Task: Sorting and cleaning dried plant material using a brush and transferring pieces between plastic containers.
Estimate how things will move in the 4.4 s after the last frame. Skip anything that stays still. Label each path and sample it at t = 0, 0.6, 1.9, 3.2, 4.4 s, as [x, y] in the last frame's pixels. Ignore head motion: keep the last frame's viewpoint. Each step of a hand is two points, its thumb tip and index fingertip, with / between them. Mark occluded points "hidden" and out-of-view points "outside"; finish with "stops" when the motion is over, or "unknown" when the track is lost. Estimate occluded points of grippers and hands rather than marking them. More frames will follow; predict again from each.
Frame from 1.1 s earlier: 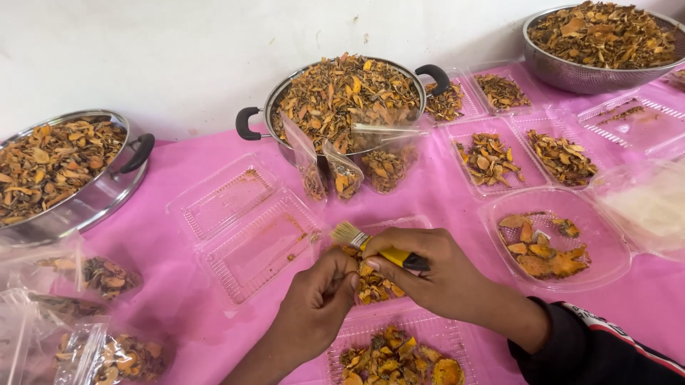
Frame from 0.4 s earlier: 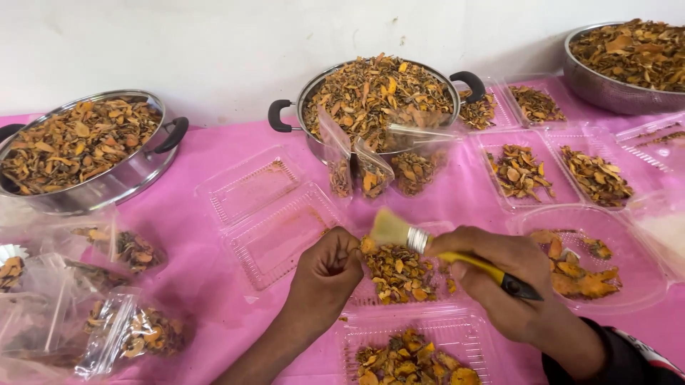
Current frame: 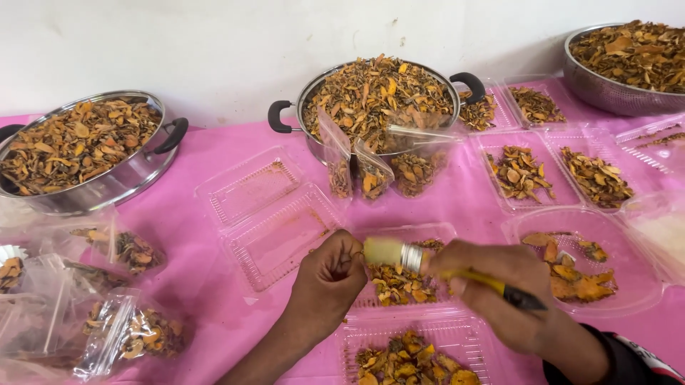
yellow and black paintbrush: [449, 271] [448, 311] [499, 250] [431, 242] [457, 279]
small dried orange slice: hidden hidden hidden [384, 263] [368, 253]
left hand: [362, 259]/[355, 274] [363, 258]/[356, 274] [370, 286]/[367, 305] [377, 269]/[381, 270] [365, 258]/[365, 253]
right hand: [453, 279]/[430, 275] [449, 311]/[424, 307] [474, 291]/[457, 278] [403, 287]/[403, 272] [471, 298]/[432, 290]

